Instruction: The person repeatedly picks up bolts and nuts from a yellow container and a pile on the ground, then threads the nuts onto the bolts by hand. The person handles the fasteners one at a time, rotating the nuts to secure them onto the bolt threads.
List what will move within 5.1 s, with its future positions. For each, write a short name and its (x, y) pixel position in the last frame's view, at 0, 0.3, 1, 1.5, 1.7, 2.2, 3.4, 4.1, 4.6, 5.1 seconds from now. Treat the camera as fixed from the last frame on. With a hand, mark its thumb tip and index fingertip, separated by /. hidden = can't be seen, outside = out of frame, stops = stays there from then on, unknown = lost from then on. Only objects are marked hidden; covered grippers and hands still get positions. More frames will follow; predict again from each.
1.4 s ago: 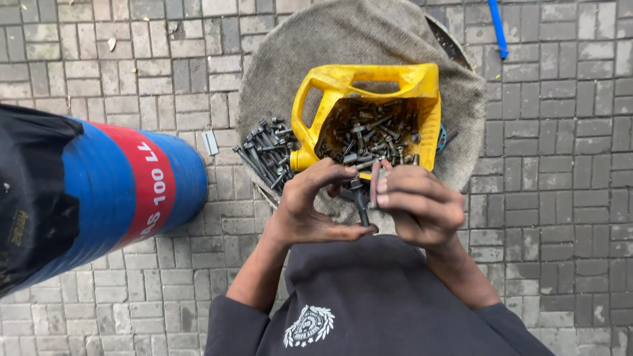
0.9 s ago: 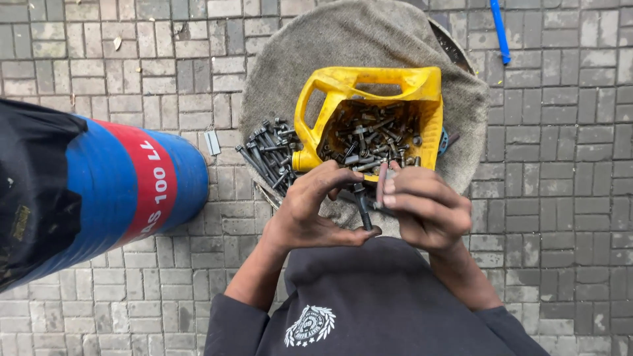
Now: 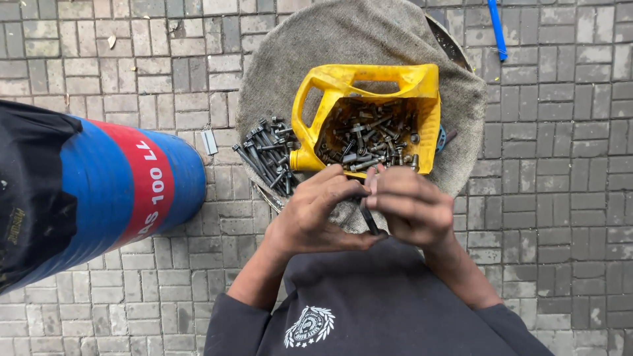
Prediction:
steel flange bolt: (368, 215) (360, 207) (356, 201) (363, 205) (357, 197) (354, 202) (374, 202) (367, 192) (374, 195) (365, 199)
folded reddish sandpaper: (374, 179) (376, 162) (378, 178) (386, 175) (387, 180) (397, 191) (379, 173) (380, 164) (380, 166) (381, 174)
left hand: (381, 233)/(368, 186) (381, 225)/(367, 182) (370, 227)/(359, 175) (374, 236)/(362, 174) (368, 231)/(359, 168) (358, 240)/(355, 169) (386, 207)/(377, 180) (386, 196)/(375, 164) stops
right hand: (378, 195)/(368, 206) (377, 182)/(366, 190) (385, 187)/(372, 197) (398, 175)/(401, 173) (412, 172)/(413, 162) (410, 191)/(424, 164) (377, 199)/(378, 209) (374, 194)/(376, 202) (379, 178)/(379, 191) (377, 191)/(373, 200)

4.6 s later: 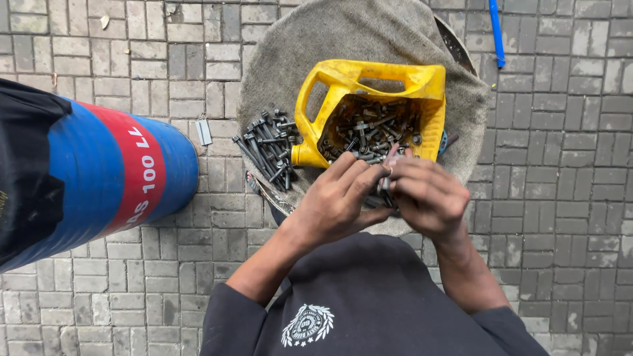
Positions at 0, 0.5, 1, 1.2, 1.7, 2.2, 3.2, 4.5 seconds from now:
steel flange bolt: (385, 196) (375, 199) (377, 198) (376, 200) (381, 201) (392, 211) (398, 222) (375, 222)
folded reddish sandpaper: (392, 166) (392, 174) (388, 175) (386, 190) (390, 190) (393, 192) (390, 194) (400, 214)
left hand: (402, 200)/(390, 164) (400, 198)/(391, 168) (398, 197)/(396, 169) (398, 194)/(396, 167) (402, 200)/(399, 174) (405, 219)/(400, 188) (415, 242)/(392, 206) (364, 270)/(347, 186)
right hand: (389, 179)/(389, 191) (387, 192)/(383, 200) (389, 190)/(387, 204) (389, 195)/(385, 205) (394, 200)/(394, 213) (399, 206)/(402, 218) (404, 225)/(407, 232) (395, 219)/(405, 207)

